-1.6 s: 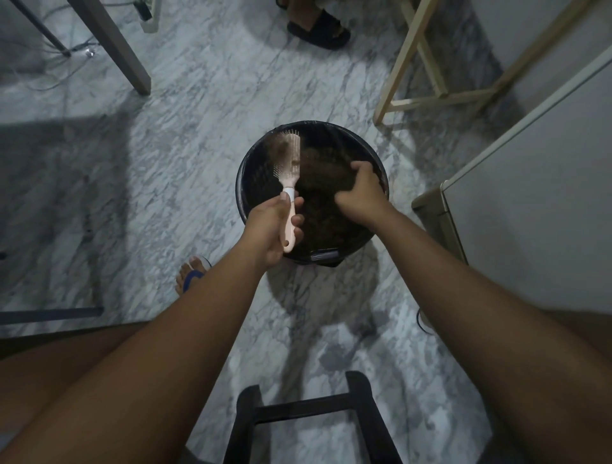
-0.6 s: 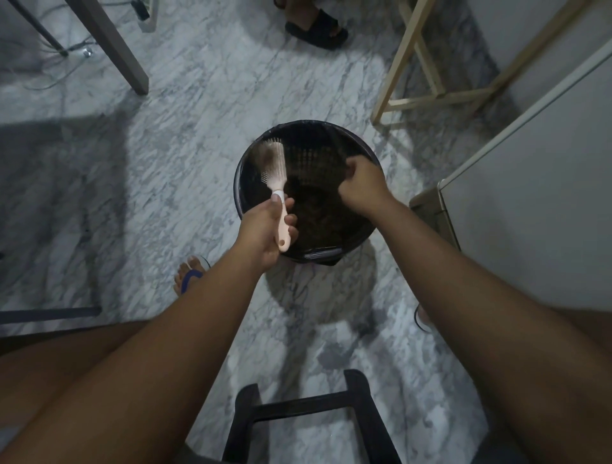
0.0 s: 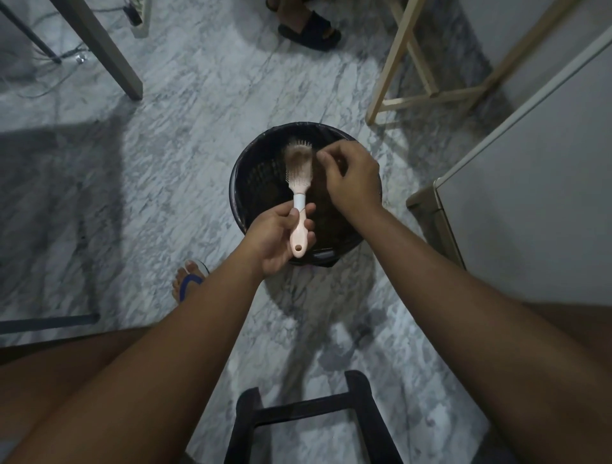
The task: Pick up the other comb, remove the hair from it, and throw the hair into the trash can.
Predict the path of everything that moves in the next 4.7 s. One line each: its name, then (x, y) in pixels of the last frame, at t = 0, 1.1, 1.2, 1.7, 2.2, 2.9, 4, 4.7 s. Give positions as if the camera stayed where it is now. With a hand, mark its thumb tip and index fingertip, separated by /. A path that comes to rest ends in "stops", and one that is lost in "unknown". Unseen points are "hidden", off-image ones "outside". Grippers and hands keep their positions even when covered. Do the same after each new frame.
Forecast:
pink hairbrush: (299, 196) (295, 200) (287, 203) (293, 203) (292, 209) (302, 206) (302, 194) (283, 202)
clump of brown hair: (297, 155) (299, 158) (283, 162) (290, 164) (296, 166) (307, 157) hidden hidden
left hand: (301, 214)/(312, 203) (294, 218)/(307, 209) (288, 220)/(302, 212) (292, 222)/(304, 210) (291, 225)/(303, 217) (300, 227)/(312, 210) (301, 216)/(314, 203) (283, 220)/(292, 207)
right hand: (326, 154)/(325, 160) (336, 142)/(337, 148) (357, 124)/(356, 131) (297, 174)/(312, 147) (346, 129)/(340, 135) (311, 154)/(311, 151) (336, 152)/(329, 175) (344, 201)/(353, 174)

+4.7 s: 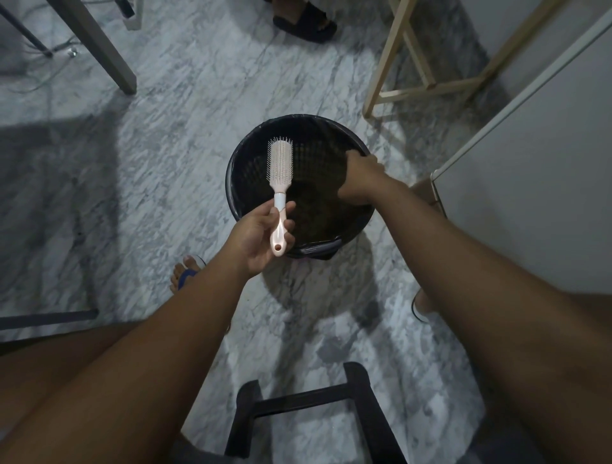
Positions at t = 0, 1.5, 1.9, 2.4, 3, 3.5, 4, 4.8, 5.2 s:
pink hairbrush: (280, 195) (295, 194) (295, 195) (300, 194) (305, 202) (304, 198) (301, 196) (301, 191) (299, 196)
left hand: (280, 212)/(289, 200) (293, 214)/(305, 200) (295, 212)/(307, 202) (300, 214)/(313, 204) (302, 223)/(316, 209) (302, 220)/(317, 206) (300, 214)/(313, 202) (299, 211)/(311, 196) (297, 216)/(310, 201)
right hand: (342, 193)/(351, 167) (313, 136)/(324, 127) (321, 123)/(320, 129) (317, 165)/(315, 146) (317, 129)/(316, 142) (327, 163)/(319, 162) (352, 140)/(340, 157) (328, 167)/(324, 161) (336, 166)/(329, 157)

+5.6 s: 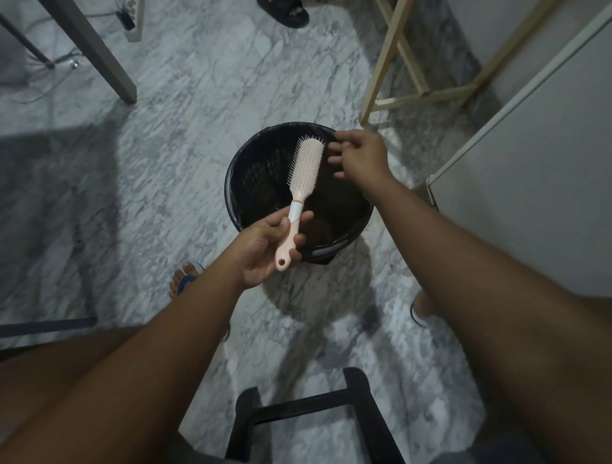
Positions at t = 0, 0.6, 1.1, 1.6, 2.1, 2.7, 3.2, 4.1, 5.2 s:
right hand: (341, 143)/(332, 137) (334, 130)/(322, 143) (317, 168)/(312, 174) (294, 147)/(313, 146) (302, 197)/(311, 160) (299, 178)/(301, 172) (321, 175)/(320, 134) (327, 135)/(317, 151) (287, 166)/(315, 148)

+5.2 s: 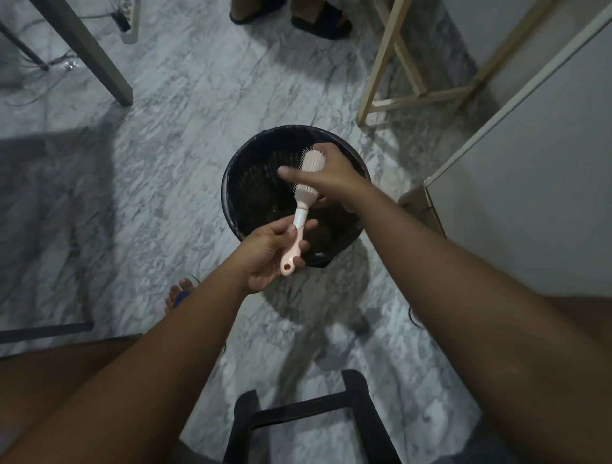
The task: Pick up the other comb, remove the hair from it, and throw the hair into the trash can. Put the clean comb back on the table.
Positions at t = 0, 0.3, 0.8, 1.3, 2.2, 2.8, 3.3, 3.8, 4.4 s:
pink hairbrush: (301, 210) (302, 209) (296, 208) (280, 206) (299, 211) outside hidden hidden hidden
left hand: (299, 231)/(311, 217) (299, 229)/(312, 216) (292, 229)/(306, 217) (278, 223)/(291, 221) (298, 227)/(304, 226) outside unknown
right hand: (282, 171)/(311, 152) (299, 152)/(313, 150) (323, 151)/(321, 157) (313, 188)/(319, 165) (324, 216)/(329, 176) outside unknown

